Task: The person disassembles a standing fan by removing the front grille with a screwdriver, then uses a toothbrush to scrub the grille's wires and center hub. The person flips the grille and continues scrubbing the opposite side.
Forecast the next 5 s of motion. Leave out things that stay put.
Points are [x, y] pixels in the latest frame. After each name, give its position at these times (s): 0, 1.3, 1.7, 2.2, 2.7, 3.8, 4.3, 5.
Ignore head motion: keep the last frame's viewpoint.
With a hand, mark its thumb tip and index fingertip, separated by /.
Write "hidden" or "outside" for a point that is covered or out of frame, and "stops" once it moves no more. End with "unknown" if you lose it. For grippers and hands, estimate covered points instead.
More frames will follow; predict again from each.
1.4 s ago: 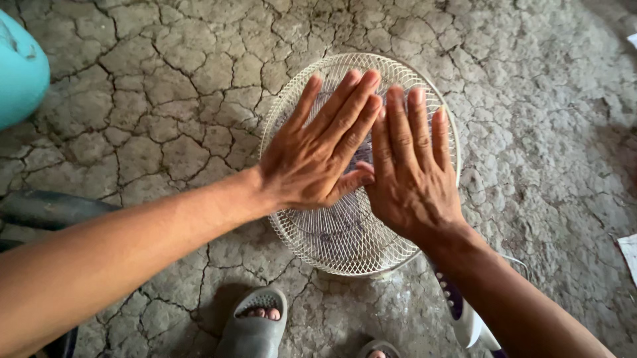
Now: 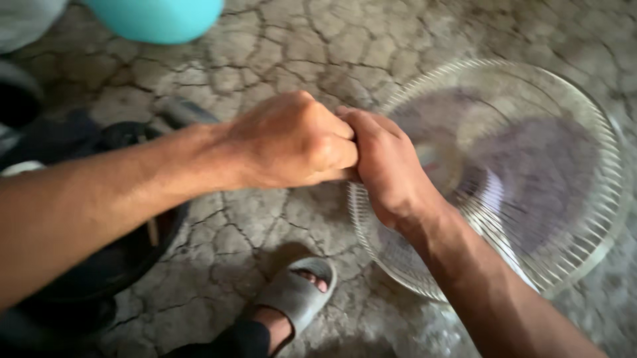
orange-handled screwdriver: hidden [162, 152] [165, 154] [157, 170] [219, 132] [532, 279] [530, 276] [538, 273]
blue and white toothbrush: hidden [173, 224] [158, 232] [134, 244] hidden [428, 234] [436, 218] [435, 204]
left hand: [347, 168]/[331, 161] [181, 172]/[145, 151] [176, 168]/[156, 145] [180, 189]/[148, 146] [216, 162]/[204, 128] [560, 306]/[539, 282] [530, 301]/[540, 265] [517, 286]/[519, 265]
right hand: [355, 115]/[330, 114] [181, 145]/[145, 130] [169, 137]/[162, 134] [156, 146]/[158, 143] [226, 121]/[226, 120] outside [603, 340]/[614, 327] [594, 307]/[595, 304]

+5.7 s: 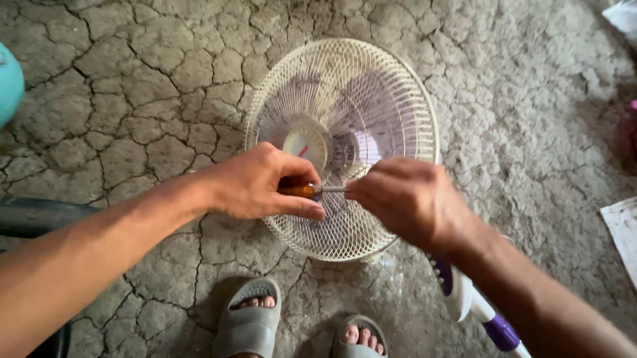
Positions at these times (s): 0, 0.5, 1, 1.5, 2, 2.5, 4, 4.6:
white and purple standing fan: [348, 154] [348, 154] [348, 154] [348, 151] [359, 142] [439, 108] [467, 139] [467, 139]
orange-handled screwdriver: [317, 190] [328, 180] [328, 163] [323, 187] [358, 174] [450, 129] [441, 266] [443, 266]
blue and white toothbrush: [207, 175] [166, 169] [170, 206] [237, 200] [314, 122] [444, 63] [415, 259] [447, 285]
left hand: [315, 218]/[304, 202] [331, 207]/[324, 185] [337, 177]/[328, 174] [348, 221]/[324, 174] [387, 203]/[366, 140] [471, 165]/[465, 103] [418, 287]/[414, 249] [434, 255]/[431, 258]
right hand: [349, 189]/[349, 188] [359, 196]/[363, 171] [400, 165]/[411, 118] [382, 209]/[377, 182] [383, 153]/[373, 156] [461, 134]/[447, 136] [474, 245]/[466, 238] [447, 276]/[433, 256]

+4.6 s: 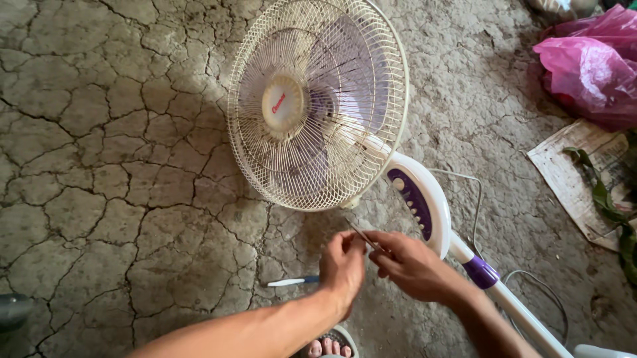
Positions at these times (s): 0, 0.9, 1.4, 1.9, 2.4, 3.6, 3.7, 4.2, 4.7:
orange-handled screwdriver: [370, 244] [438, 187] [400, 167] [395, 165] [396, 168] [390, 165] stops
left hand: [360, 235]/[362, 237] [390, 203]/[391, 213] [338, 208]/[350, 210] [342, 205]/[343, 210] [340, 206]/[342, 209] [340, 206]/[341, 208] [340, 207]/[341, 209] [340, 206]/[344, 210] [337, 211]/[345, 207]
right hand: [372, 253]/[360, 236] [465, 174]/[466, 165] [422, 142]/[437, 136] [414, 145]/[435, 130] [415, 145]/[438, 136] [403, 132]/[419, 125] [401, 133]/[421, 124] [397, 128]/[429, 121] [402, 130]/[424, 118]

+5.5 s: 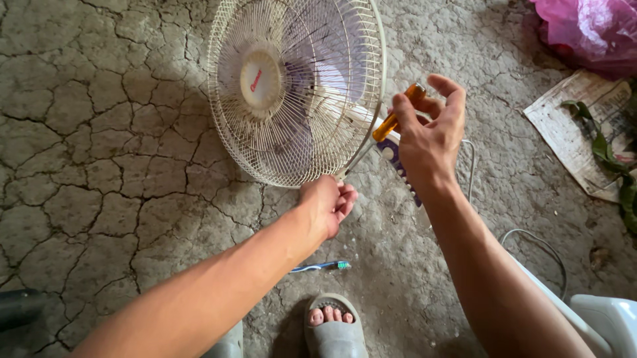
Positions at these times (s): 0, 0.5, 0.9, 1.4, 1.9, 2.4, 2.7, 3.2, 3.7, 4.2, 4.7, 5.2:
orange-handled screwdriver: [384, 129] [386, 130] [387, 130] [390, 131] [395, 132] [396, 132] [394, 131] [396, 134] [396, 133] [401, 125] [396, 130] [398, 134]
left hand: [336, 185]/[343, 184] [335, 181]/[344, 184] [334, 181]/[346, 186] [338, 182]/[345, 183] [342, 185]/[345, 186] [340, 182]/[344, 186] [340, 181]/[343, 183] [341, 181]/[342, 185] [342, 181]/[343, 184] [347, 184]/[349, 186] [374, 158]/[371, 139] [387, 154]/[376, 145]
right hand: [401, 96]/[427, 79] [402, 95]/[424, 76] [401, 101]/[432, 79] [409, 98]/[433, 78] [414, 102]/[437, 84] [420, 96]/[438, 79] [406, 101]/[438, 86] [404, 107]/[438, 94] [398, 118]/[440, 92] [384, 126]/[433, 99] [400, 117]/[424, 102] [406, 107]/[422, 95]

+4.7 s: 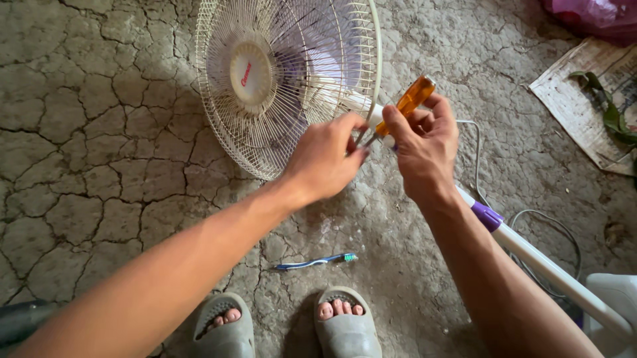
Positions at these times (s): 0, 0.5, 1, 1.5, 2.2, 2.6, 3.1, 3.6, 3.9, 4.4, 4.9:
left hand: [365, 154]/[362, 135] [380, 149]/[368, 140] [396, 132]/[387, 112] [400, 140]/[391, 123] [393, 140]/[377, 136] [393, 147]/[377, 126] [348, 163]/[347, 158] [334, 183]/[335, 183] [334, 182]/[335, 182] [333, 174]/[332, 171] [334, 177]/[328, 170]
right hand: [391, 110]/[415, 93] [396, 100]/[413, 85] [409, 101]/[438, 76] [405, 101]/[424, 83] [409, 94]/[434, 68] [403, 101]/[434, 81] [396, 113]/[431, 94] [383, 121]/[402, 104] [366, 132]/[394, 115] [365, 141]/[386, 125] [359, 143]/[379, 126]

